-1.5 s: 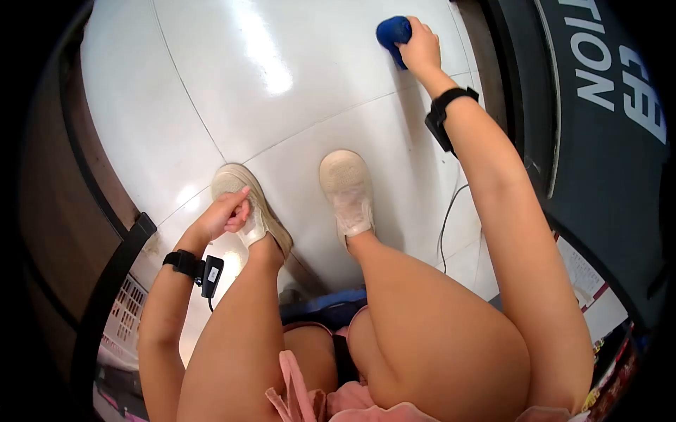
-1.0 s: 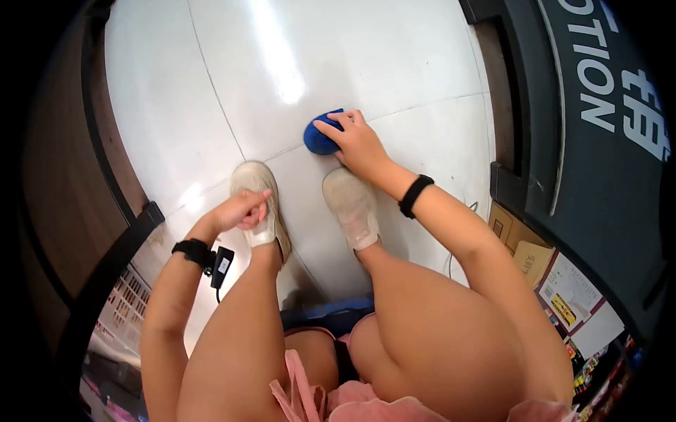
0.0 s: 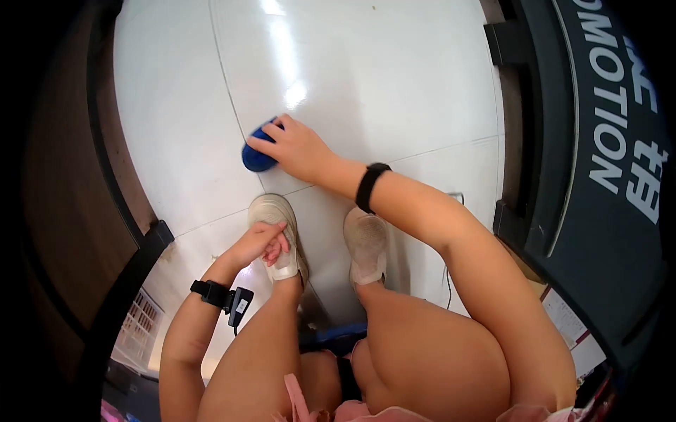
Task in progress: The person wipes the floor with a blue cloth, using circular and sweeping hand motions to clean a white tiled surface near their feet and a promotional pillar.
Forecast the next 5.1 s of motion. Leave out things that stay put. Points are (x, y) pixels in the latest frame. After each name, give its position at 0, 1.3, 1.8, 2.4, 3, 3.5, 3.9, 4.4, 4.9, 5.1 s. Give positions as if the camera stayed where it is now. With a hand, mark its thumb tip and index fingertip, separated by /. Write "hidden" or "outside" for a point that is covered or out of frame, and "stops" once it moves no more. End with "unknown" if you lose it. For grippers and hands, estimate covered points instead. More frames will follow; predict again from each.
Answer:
blue cloth: (260, 149) (301, 22) (458, 91) (392, 34) (342, 117) (441, 58) (475, 126) (353, 104) (454, 168) (356, 148)
right hand: (278, 150)/(253, 141) (315, 22)/(300, 6) (461, 102)/(472, 78) (401, 44)/(404, 21) (359, 131)/(341, 103) (440, 63)/(458, 47) (474, 129)/(490, 117) (365, 117)/(357, 93) (454, 176)/(470, 156) (362, 162)/(354, 136)

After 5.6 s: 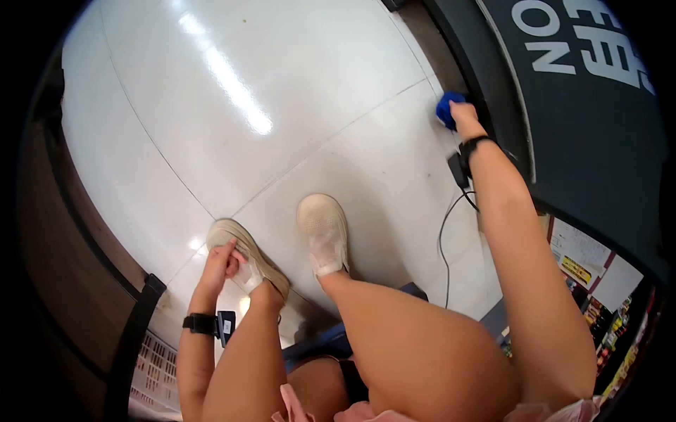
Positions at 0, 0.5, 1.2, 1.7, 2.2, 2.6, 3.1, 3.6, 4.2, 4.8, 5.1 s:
blue cloth: (450, 110) (411, 215) (418, 215) (429, 176) (430, 168) (436, 121) (433, 156) (425, 131) (432, 159) (425, 81) (426, 122)
left hand: (226, 228)/(234, 253) (188, 214)/(191, 219) (291, 167)/(296, 138) (297, 171)/(296, 126) (309, 133)/(296, 87) (307, 110)/(292, 66) (309, 111)/(297, 67) (303, 109)/(291, 66) (302, 113)/(292, 67) stops
right hand: (447, 111)/(468, 114) (416, 221)/(431, 200) (422, 220)/(433, 204) (432, 180)/(443, 171) (434, 174)/(443, 161) (438, 126)/(451, 116) (434, 164)/(444, 146) (427, 138)/(433, 121) (432, 168)/(443, 148) (426, 85)/(438, 71) (426, 133)/(436, 113)

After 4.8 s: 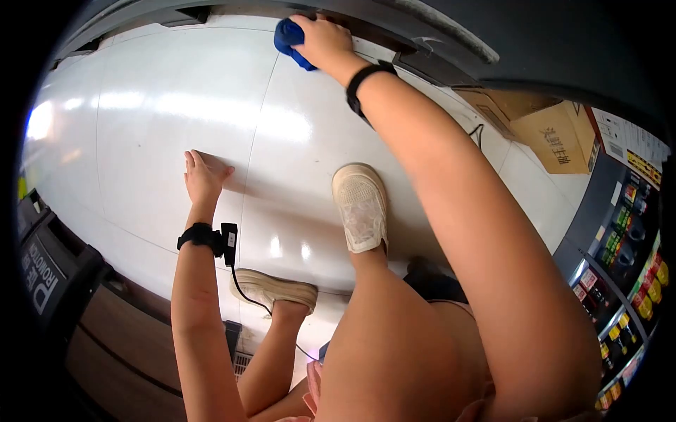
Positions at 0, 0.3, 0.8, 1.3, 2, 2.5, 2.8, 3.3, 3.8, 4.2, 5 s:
blue cloth: (290, 41) (316, 88) (268, 68) (270, 142) (416, 150) (471, 150) (430, 110) (350, 66) (449, 163) (362, 77) (318, 58)
right hand: (295, 44)/(292, 18) (332, 94)/(313, 70) (279, 67)/(265, 48) (281, 136)/(260, 136) (432, 164)/(417, 139) (483, 165)/(474, 140) (444, 116)/(428, 99) (361, 66)/(341, 50) (463, 173)/(449, 155) (381, 79)/(360, 59) (330, 67)/(320, 38)

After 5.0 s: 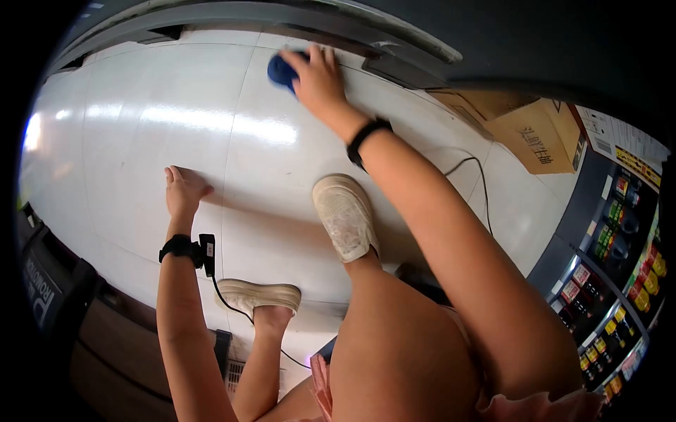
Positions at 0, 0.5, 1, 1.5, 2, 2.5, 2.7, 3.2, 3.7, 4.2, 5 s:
blue cloth: (284, 70) (397, 165) (471, 156) (398, 105) (373, 92) (349, 80) (344, 77) (336, 128) (439, 183) (411, 123) (454, 135)
right hand: (297, 77)/(285, 49) (410, 181)/(401, 154) (479, 162)/(483, 141) (409, 111)/(408, 86) (384, 98)/(385, 73) (367, 84)/(363, 65) (358, 81)/(357, 63) (350, 140)/(333, 121) (447, 194)/(440, 175) (420, 134)/(419, 109) (456, 135)/(472, 124)

